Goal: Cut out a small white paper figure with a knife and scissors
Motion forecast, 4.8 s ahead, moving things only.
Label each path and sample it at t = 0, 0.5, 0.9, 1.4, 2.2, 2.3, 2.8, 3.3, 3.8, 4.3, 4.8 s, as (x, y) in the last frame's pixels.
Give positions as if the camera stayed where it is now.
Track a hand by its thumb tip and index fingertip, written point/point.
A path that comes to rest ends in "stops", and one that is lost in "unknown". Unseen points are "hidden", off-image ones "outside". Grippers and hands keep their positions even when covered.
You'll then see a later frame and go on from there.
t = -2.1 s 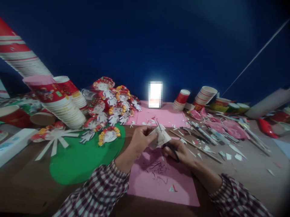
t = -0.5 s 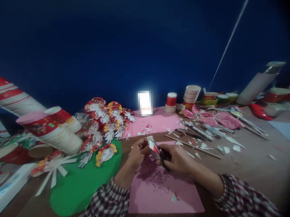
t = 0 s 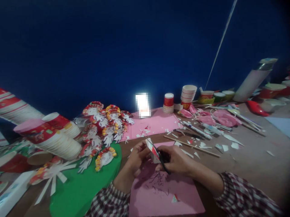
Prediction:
white paper piece with red printed back: (152, 149) (150, 147) (147, 146) (147, 148) (148, 148) (148, 148) (148, 147) (148, 147) (146, 145) (156, 155) (155, 156)
black-handled scissors: (159, 155) (158, 153) (157, 153) (158, 153) (159, 154) (159, 153) (158, 153) (158, 153) (163, 141) (168, 135) (167, 137)
left hand: (154, 147)/(151, 146) (150, 145)/(147, 143) (150, 145)/(147, 144) (152, 146)/(148, 145) (152, 146)/(149, 146) (151, 146)/(149, 146) (151, 146)/(149, 145) (150, 145)/(148, 144) (145, 140)/(143, 138) (158, 149)/(156, 145) (156, 149)/(156, 147)
right hand: (155, 170)/(156, 158) (157, 164)/(157, 156) (159, 160)/(158, 158) (161, 159)/(158, 158) (163, 160)/(157, 158) (163, 160)/(157, 159) (162, 161)/(156, 160) (160, 159)/(159, 161) (158, 150)/(157, 145) (162, 144)/(162, 139) (161, 146)/(161, 141)

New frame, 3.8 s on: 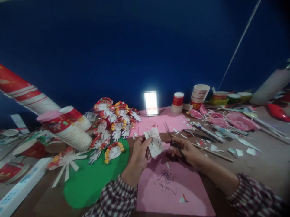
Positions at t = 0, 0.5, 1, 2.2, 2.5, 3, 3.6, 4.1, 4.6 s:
white paper piece with red printed back: (154, 142) (165, 153) (163, 154) (157, 148) (153, 144) (153, 145) (153, 144) (154, 144) (156, 147)
black-handled scissors: (172, 139) (177, 134) (176, 136) (175, 140) (166, 151) (166, 153) (166, 153) (165, 152) (165, 150)
left hand: (154, 137)/(151, 136) (167, 147)/(165, 143) (165, 147)/(164, 145) (159, 141)/(157, 139) (152, 138)/(152, 139) (152, 138)/(152, 139) (152, 137)/(151, 138) (152, 138)/(152, 138) (156, 140)/(155, 140)
right hand: (167, 148)/(166, 143) (171, 143)/(171, 138) (170, 144)/(170, 140) (168, 147)/(168, 139) (164, 159)/(163, 156) (165, 159)/(162, 162) (165, 159)/(163, 162) (165, 158)/(164, 163) (165, 157)/(164, 159)

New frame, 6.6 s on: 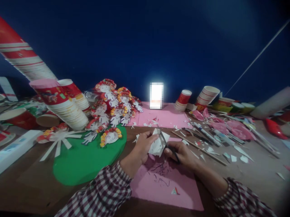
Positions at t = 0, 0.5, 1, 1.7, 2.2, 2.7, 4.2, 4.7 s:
white paper piece with red printed back: (159, 143) (159, 142) (152, 135) (155, 138) (156, 140) (157, 138) (158, 142) (159, 142)
left hand: (162, 135)/(159, 137) (163, 135)/(160, 136) (153, 128)/(151, 131) (155, 130)/(153, 134) (156, 132)/(155, 134) (156, 132)/(154, 135) (161, 134)/(158, 135) (160, 134)/(158, 136)
right hand: (163, 151)/(167, 155) (163, 150)/(167, 155) (165, 150)/(163, 149) (162, 151)/(161, 155) (162, 150)/(161, 156) unknown

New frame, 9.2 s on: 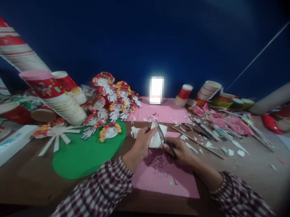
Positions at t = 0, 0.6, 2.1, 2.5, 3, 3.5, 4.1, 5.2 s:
left hand: (159, 128)/(157, 131) (160, 128)/(157, 131) (157, 125)/(154, 125) (158, 125)/(155, 125) (160, 128)/(157, 127) (162, 130)/(159, 130) stops
right hand: (160, 146)/(164, 150) (160, 145)/(165, 151) (166, 148)/(162, 145) (165, 147)/(164, 147) (166, 145)/(167, 147) (167, 148)/(166, 150) stops

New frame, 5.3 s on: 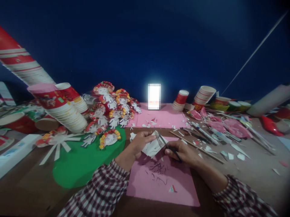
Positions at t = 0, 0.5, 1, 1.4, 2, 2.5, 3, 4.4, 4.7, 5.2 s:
white paper piece with red printed back: (154, 145) (154, 144) (154, 144) (154, 145) (153, 145) (153, 145) (154, 146) (158, 150) (160, 136) (158, 137)
black-handled scissors: (167, 145) (167, 145) (167, 145) (166, 146) (166, 147) (166, 146) (168, 146) (170, 136) (178, 131) (176, 133)
left hand: (160, 136)/(158, 137) (159, 136)/(158, 138) (159, 137)/(157, 138) (158, 137)/(156, 139) (157, 137)/(156, 139) (157, 137)/(155, 139) (158, 138)/(155, 138) (163, 142)/(161, 142) (151, 124)/(153, 124) (162, 137)/(160, 133)
right hand: (163, 153)/(166, 155) (163, 153)/(167, 155) (163, 152)/(168, 156) (162, 155)/(166, 156) (162, 155)/(164, 156) (161, 154)/(165, 156) (161, 154)/(165, 156) (165, 150)/(164, 140) (171, 138)/(170, 131) (168, 139)/(169, 133)

